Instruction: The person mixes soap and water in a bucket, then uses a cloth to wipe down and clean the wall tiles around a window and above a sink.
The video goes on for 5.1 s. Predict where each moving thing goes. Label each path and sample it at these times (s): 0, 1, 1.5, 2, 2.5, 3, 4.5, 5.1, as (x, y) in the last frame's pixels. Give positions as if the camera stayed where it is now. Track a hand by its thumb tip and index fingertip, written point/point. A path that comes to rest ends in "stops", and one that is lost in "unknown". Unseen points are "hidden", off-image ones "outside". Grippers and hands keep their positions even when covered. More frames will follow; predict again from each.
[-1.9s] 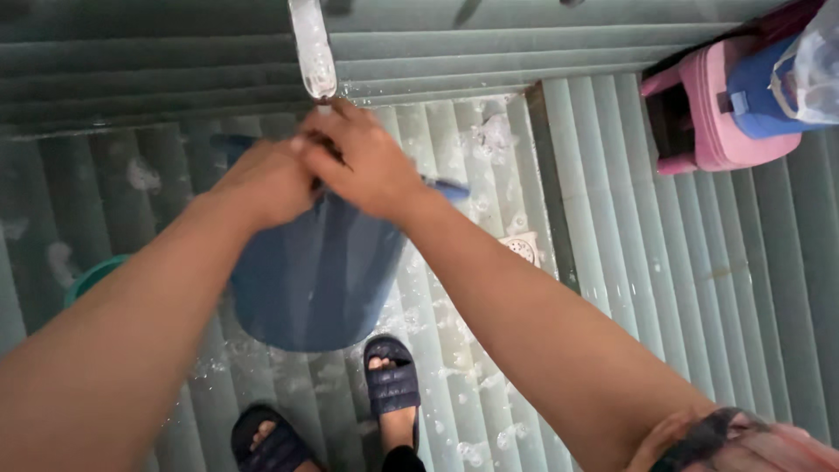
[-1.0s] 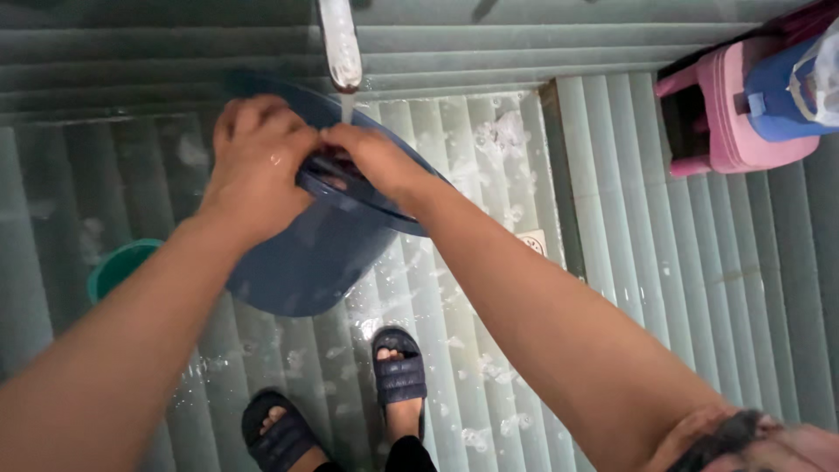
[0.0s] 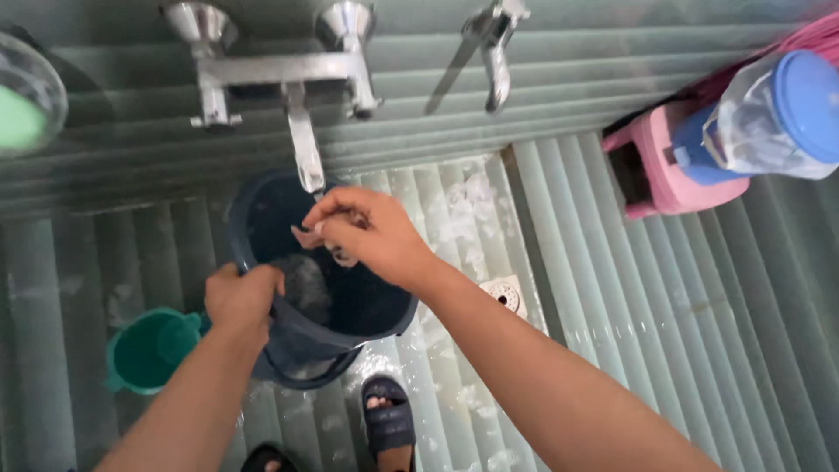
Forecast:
dark blue plastic bucket: (321, 278) (334, 249) (349, 239) (363, 280) (356, 268) (389, 214) (325, 244) (296, 273)
small pink cloth: (328, 236) (286, 70) (293, 80) (293, 80) (293, 80) (293, 80) hidden hidden
left hand: (277, 284)/(263, 282) (297, 261)/(280, 262) (312, 227)/(292, 226) (369, 207)/(349, 200) (344, 185)/(325, 184) (301, 197)/(316, 210) (279, 301)/(275, 302) (350, 195)/(347, 201)
right hand: (321, 231)/(311, 226) (313, 116)/(283, 48) (322, 275)/(323, 252) (430, 221)/(422, 242) (434, 211)/(424, 226) (329, 235)/(341, 222) (297, 212)/(279, 198) (344, 245)/(351, 241)

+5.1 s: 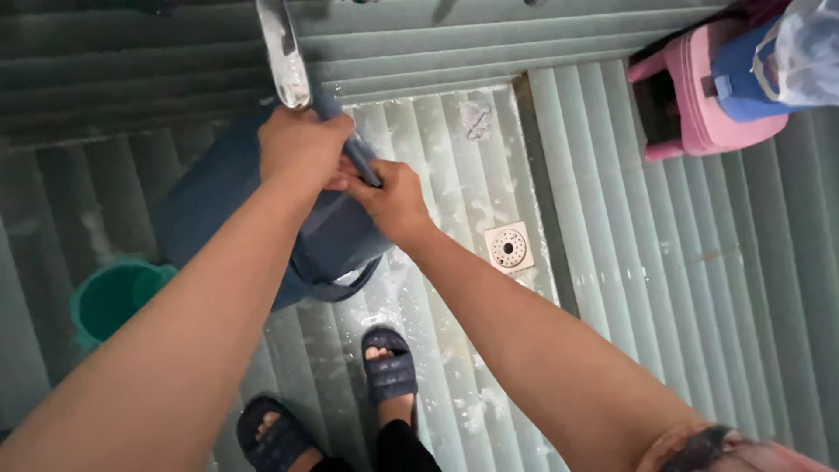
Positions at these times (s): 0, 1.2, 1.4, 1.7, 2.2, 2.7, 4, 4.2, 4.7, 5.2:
dark blue plastic bucket: (282, 216) (353, 199) (354, 202) (345, 161) (357, 183) (352, 195) (348, 210) (347, 203) (354, 204) (350, 216)
left hand: (345, 116)/(341, 126) (260, 128)/(248, 129) (265, 132)/(232, 128) (320, 147)/(284, 128) (264, 170)/(268, 187) (274, 233)/(264, 234) (289, 250)/(280, 241) (295, 262)/(286, 250) (314, 239)/(307, 246) (307, 232)/(299, 238)
right hand: (339, 184)/(347, 178) (463, 175)/(444, 202) (452, 163)/(443, 194) (417, 123)/(429, 150) (269, 246)/(263, 211) (307, 104)/(300, 99) unknown

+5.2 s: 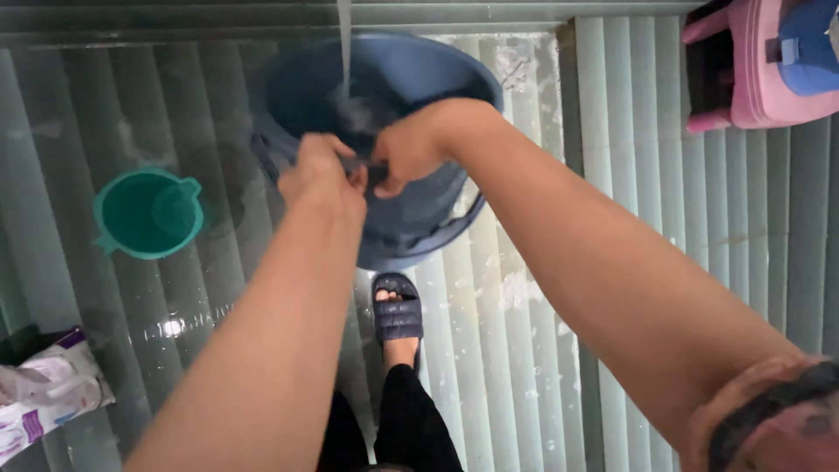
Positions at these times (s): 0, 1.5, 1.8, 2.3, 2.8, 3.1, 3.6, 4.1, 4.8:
dark blue plastic bucket: (380, 142) (319, 180) (320, 181) (335, 92) (330, 95) (337, 87) stops
teal plastic mug: (149, 214) (149, 214) (149, 214) (149, 214) (158, 208) (161, 215) (341, 102) (301, 129) (329, 128)
left hand: (338, 147)/(328, 155) (415, 137)/(405, 76) (419, 139)/(407, 79) (200, 211)/(186, 184) (209, 230)/(198, 204) (237, 203)/(236, 178) (415, 201)/(420, 131) (325, 197)/(305, 171) outside
right hand: (379, 203)/(382, 182) (465, 108)/(424, 134) (460, 113)/(425, 137) (300, 189)/(320, 187) (291, 209)/(302, 160) (234, 146)/(269, 129) (386, 69)/(368, 41) (350, 138)/(339, 111) outside

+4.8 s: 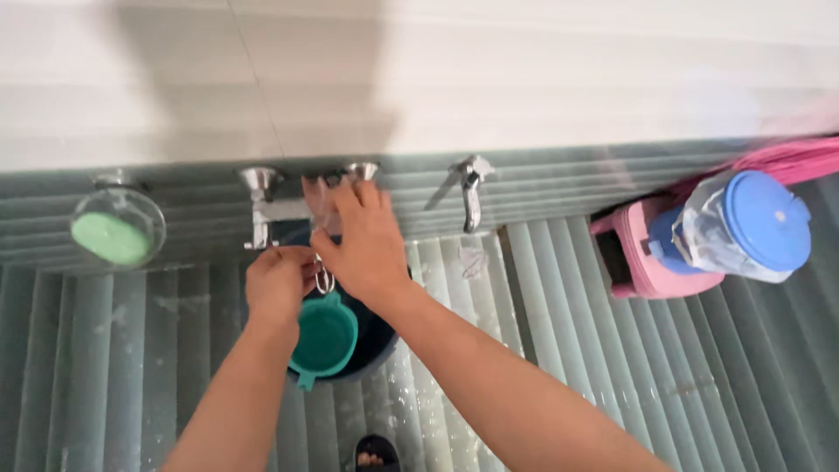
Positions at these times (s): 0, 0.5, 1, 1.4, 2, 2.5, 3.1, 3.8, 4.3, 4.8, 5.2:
small pink cloth: (321, 203) (317, 213) (114, 427) outside outside outside outside (154, 462) (168, 444) (189, 431) (105, 456)
left hand: (297, 253)/(306, 253) (296, 239)/(312, 243) (58, 449)/(87, 426) outside outside outside outside outside (118, 438)/(140, 442) (154, 418)/(151, 420) (53, 462)/(93, 418)
right hand: (317, 233)/(328, 216) (321, 231)/(295, 200) outside outside outside outside (74, 461)/outside (112, 429)/(124, 461) (313, 314)/(299, 312) (317, 281)/(320, 281) (41, 464)/(18, 449)

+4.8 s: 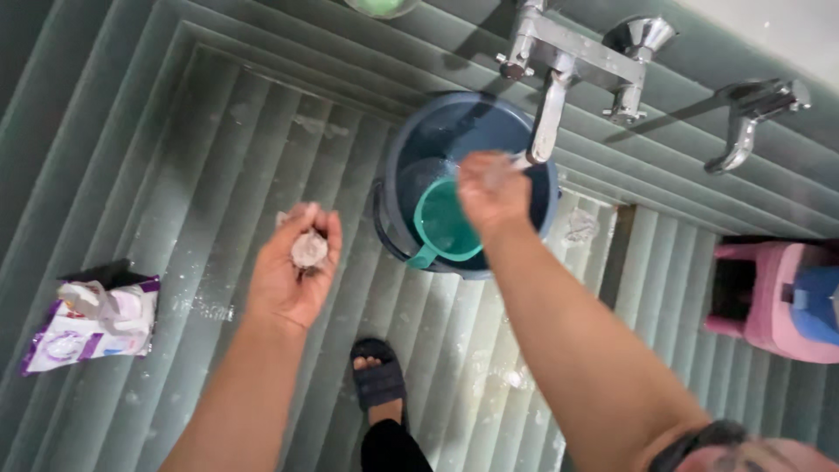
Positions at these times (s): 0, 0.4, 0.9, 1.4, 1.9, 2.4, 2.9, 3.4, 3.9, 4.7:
small pink cloth: (308, 249) (236, 237) outside hidden hidden hidden hidden hidden hidden hidden
left hand: (308, 212)/(302, 213) (236, 196)/(280, 173) outside/(7, 114) unknown
right hand: (490, 158)/(495, 160) (230, 190)/(211, 162) outside unknown

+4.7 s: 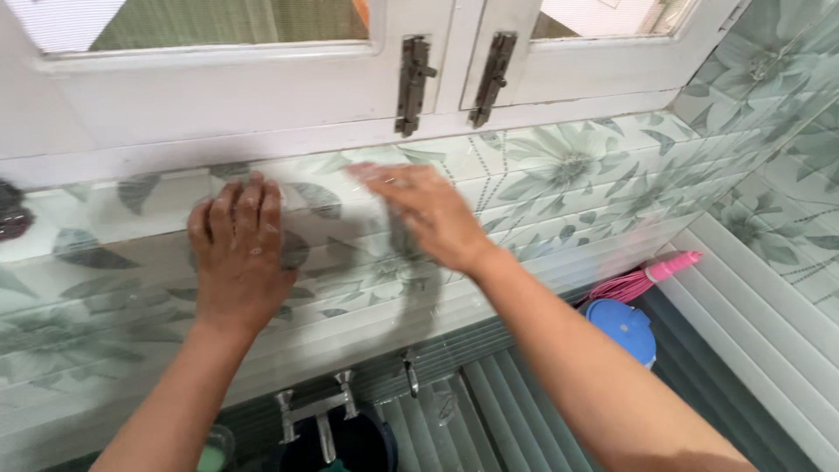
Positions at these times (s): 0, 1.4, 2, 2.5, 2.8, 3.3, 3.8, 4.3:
small pink cloth: (367, 174) (506, 142) (578, 100) (586, 114) (531, 127) (618, 115) (654, 108) (566, 121)
left hand: (289, 263)/(273, 188) (495, 211)/(488, 153) (501, 216)/(501, 141) (505, 213)/(520, 144) (505, 207)/(533, 135) (535, 199)/(554, 129) (552, 193)/(561, 133) (539, 197)/(558, 130)
right hand: (404, 207)/(365, 176) (502, 162)/(502, 149) (571, 106)/(586, 114) (581, 122)/(599, 113) (554, 143)/(545, 129) (596, 134)/(614, 113) (658, 127)/(649, 116) (575, 151)/(574, 128)

